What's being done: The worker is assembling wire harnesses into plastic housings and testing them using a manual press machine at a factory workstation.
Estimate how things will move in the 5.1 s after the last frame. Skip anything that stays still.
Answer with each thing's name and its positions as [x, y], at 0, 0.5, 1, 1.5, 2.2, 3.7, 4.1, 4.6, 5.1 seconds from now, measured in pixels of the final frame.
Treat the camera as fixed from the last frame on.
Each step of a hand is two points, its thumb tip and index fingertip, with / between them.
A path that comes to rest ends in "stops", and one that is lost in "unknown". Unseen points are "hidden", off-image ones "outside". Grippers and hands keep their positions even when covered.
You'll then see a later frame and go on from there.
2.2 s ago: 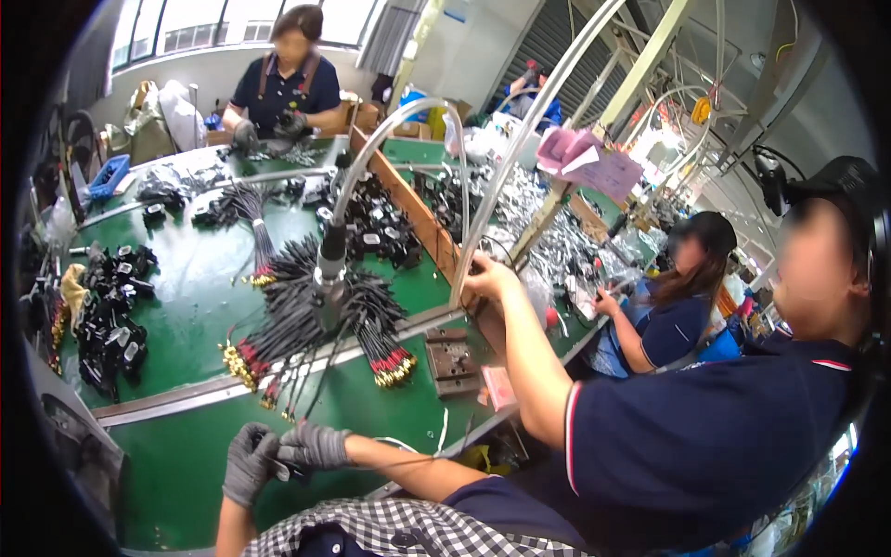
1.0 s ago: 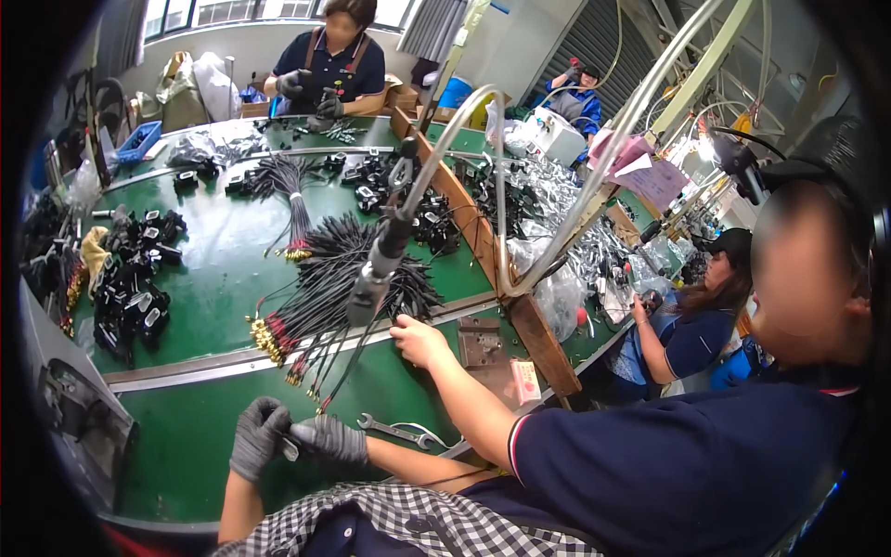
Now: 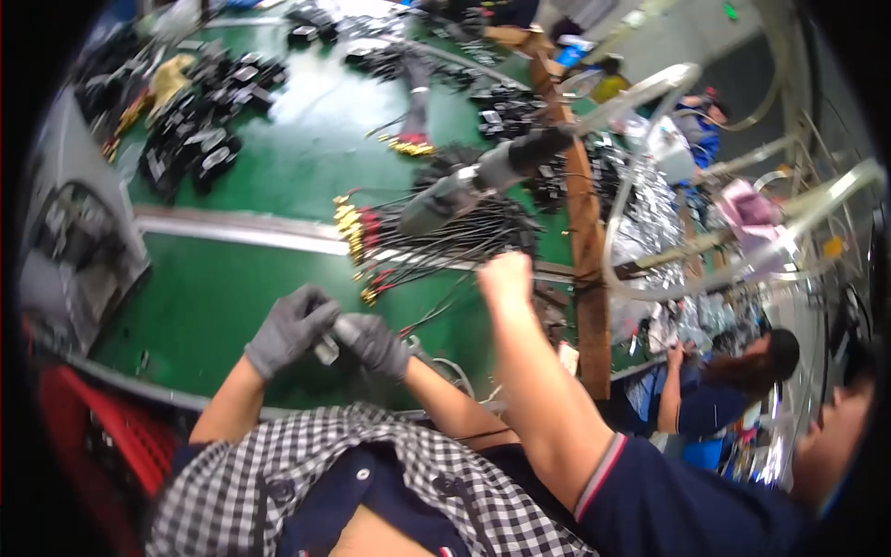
black and silver housing with attached cable: [326, 344] [329, 350] [330, 338] [325, 339] [289, 335] [322, 373] [309, 373] [323, 375] [304, 361]
silver open-ended wrench: [430, 362] hidden hidden hidden [409, 351] [361, 352] [366, 365] [366, 352] [378, 351]
left hand: [333, 308]/[330, 311] [336, 317]/[333, 319] [339, 303]/[337, 303] [329, 319]/[335, 315] [288, 335]/[300, 293] [331, 345]/[335, 330] [316, 337]/[331, 334] [336, 339]/[345, 336] [311, 318]/[328, 324]
right hand: [337, 324]/[335, 344] [339, 334]/[344, 349] [339, 327]/[350, 335] [371, 343]/[377, 356] [414, 361]/[405, 346] [366, 350]/[375, 340] [360, 366]/[359, 356] [378, 353]/[379, 337] [383, 358]/[386, 345]

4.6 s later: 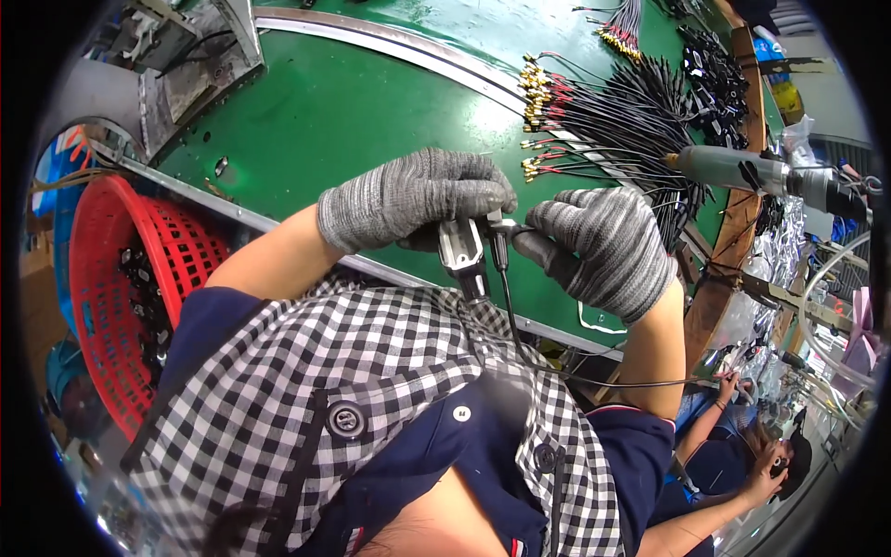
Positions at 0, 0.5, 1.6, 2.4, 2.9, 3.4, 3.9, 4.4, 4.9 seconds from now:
black and silver housing with attached cable: [464, 241] [448, 214] [477, 223] [480, 195] [482, 221] [471, 195] [496, 194] [490, 232] [478, 204]
silver open-ended wrench: [526, 233] [542, 238] [554, 220] [547, 217] [544, 204] [524, 191] [573, 209] [530, 212] [504, 214]
left hand: [509, 202]/[508, 203] [490, 163]/[497, 180] [510, 176]/[513, 192] [506, 133]/[513, 151] [509, 168]/[507, 187] [495, 154]/[496, 177] [527, 136]/[529, 160] [525, 191]/[513, 206] [497, 165]/[500, 183]
right hand: [534, 239]/[543, 221] [537, 247]/[545, 234] [554, 231]/[566, 213] [528, 227]/[528, 217] [537, 221]/[559, 207] [502, 205]/[507, 203] [567, 221]/[579, 212] [539, 220]/[561, 206] [497, 220]/[497, 226]

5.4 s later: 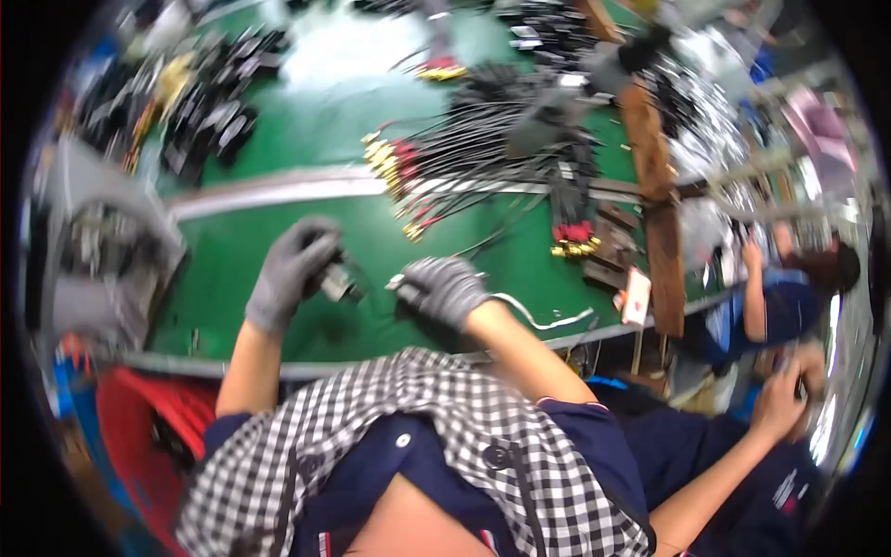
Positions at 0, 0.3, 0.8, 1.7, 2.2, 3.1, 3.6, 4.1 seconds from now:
black and silver housing with attached cable: [334, 277] [366, 279] [644, 165] hidden hidden hidden hidden hidden
black plastic housing: hidden hidden hidden hidden hidden hidden [384, 248] [275, 251]
left hand: [331, 236]/[338, 231] [372, 254]/[373, 239] [422, 213]/[427, 212] [395, 258]/[397, 252] [341, 267]/[341, 259] [322, 250]/[327, 248] [412, 273]/[413, 256] [256, 216]/[292, 217]
right hand: [402, 291]/[405, 280] [386, 263]/[382, 254] [666, 164]/[637, 157] [433, 267]/[434, 251] [560, 113]/[563, 108] [669, 62]/[661, 60] [389, 265]/[389, 250] [390, 298]/[387, 275]

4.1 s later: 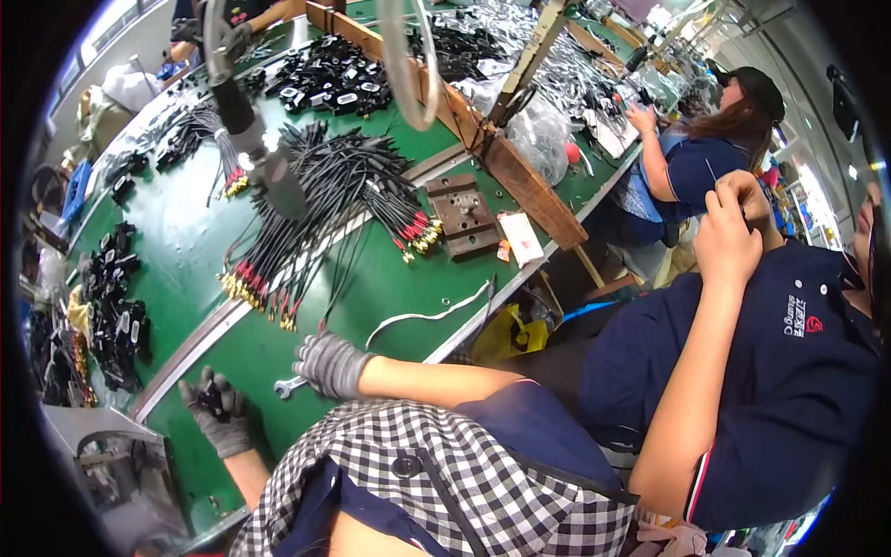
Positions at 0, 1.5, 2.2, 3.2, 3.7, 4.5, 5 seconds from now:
black plastic housing: [212, 400] [239, 386] [247, 383] [238, 367] [254, 357] [250, 340] [255, 356]
black cable with red and gold terminals: hidden [343, 296] hidden [299, 398] [243, 398] [272, 339] hidden
left hand: [184, 382]/[206, 368] [214, 361]/[228, 360] [209, 365]/[233, 340] [210, 355]/[226, 334] [209, 357]/[238, 330] [242, 347]/[236, 319] [233, 355]/[233, 342]
right hand: [313, 382]/[300, 366] [336, 306]/[330, 299] [414, 187]/[412, 174] [288, 354]/[285, 353] [266, 328]/[257, 319] [279, 349]/[286, 338] [275, 357]/[293, 348]

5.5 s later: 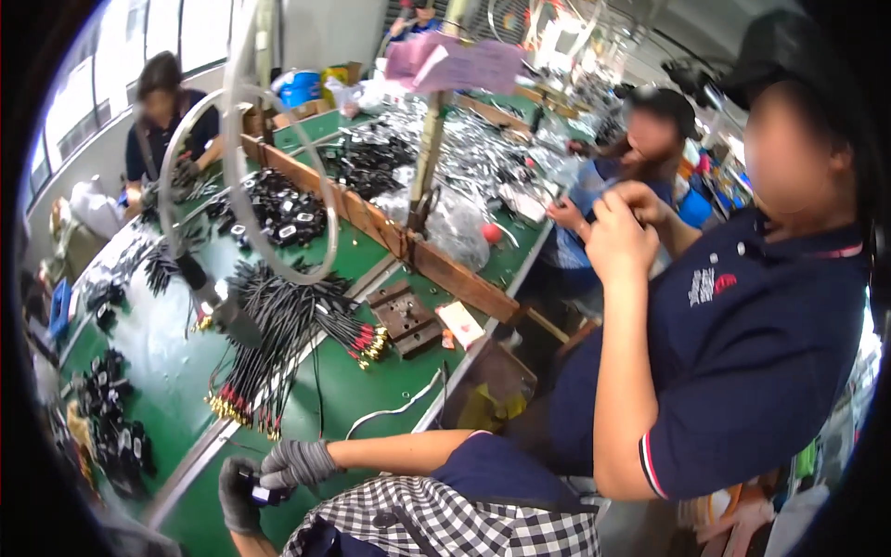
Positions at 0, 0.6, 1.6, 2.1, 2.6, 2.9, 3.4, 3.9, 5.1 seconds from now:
silver open-ended wrench: hidden hidden hidden hidden hidden [289, 469] [298, 488] [294, 473] [302, 473]
black plastic housing: [259, 489] [256, 481] [263, 478] [271, 484] [278, 509] [249, 518] [288, 509] [279, 507] [264, 506]
black cable with red and gold terminals: hidden hidden [241, 484] [249, 494] [286, 542] [291, 527] [315, 505] [320, 517] [313, 504]
left hand: [223, 463]/[245, 466] [217, 460]/[236, 461] [242, 469]/[246, 462] [244, 464]/[256, 456] [256, 485]/[275, 479] [232, 495]/[253, 489] [262, 501]/[281, 495] [257, 491]/[279, 488] [241, 487]/[260, 484]
right hand: [265, 484]/[282, 485] [250, 470]/[268, 483] [268, 475]/[278, 470] [288, 481]/[260, 471] [293, 500]/[277, 492] [333, 470]/[321, 461] [331, 478]/[313, 471] [316, 480]/[313, 472] [377, 271]/[383, 270]

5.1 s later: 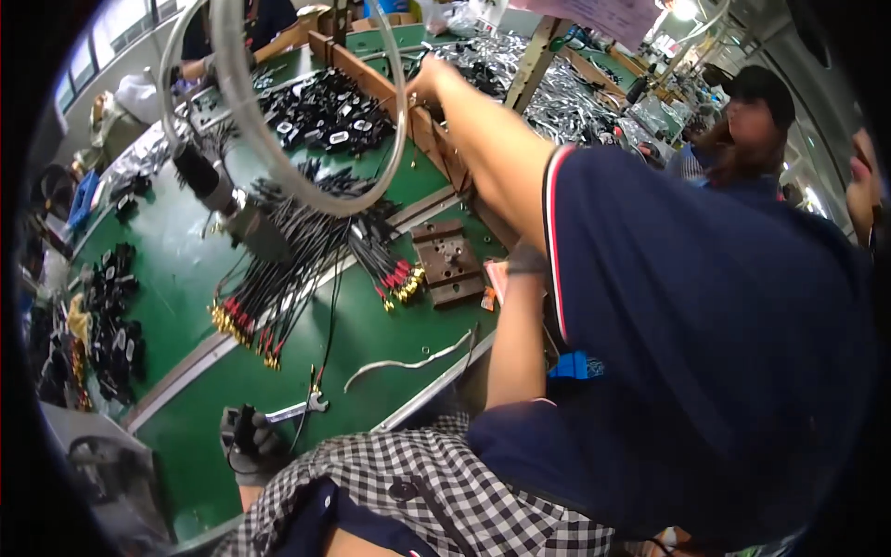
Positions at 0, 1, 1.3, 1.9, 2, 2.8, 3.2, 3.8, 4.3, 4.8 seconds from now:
black plastic housing: [244, 433] [261, 403] [267, 402] [272, 393] [265, 399] [264, 395] [246, 383] [280, 405] [262, 411] [268, 419]
black cable with red and gold terminals: [295, 440] [289, 435] [289, 439] [303, 430] [292, 415] [285, 432] [268, 424] hidden hidden hidden
left hand: [225, 408]/[245, 410] [238, 391]/[243, 384] [235, 386]/[240, 377] [250, 385]/[248, 362] [248, 392]/[249, 369] [257, 400]/[250, 360] [236, 385]/[257, 364] [265, 390]/[258, 371] [264, 402]/[253, 380] [267, 410]/[258, 389]
right hand: [432, 205]/[439, 204] [267, 391]/[275, 397] [265, 393]/[277, 383] [278, 399]/[288, 392] [264, 403]/[276, 410] [276, 384]/[290, 386] [275, 370]/[272, 364] [284, 398]/[286, 381] [279, 412]/[289, 416] [278, 417]/[289, 416]

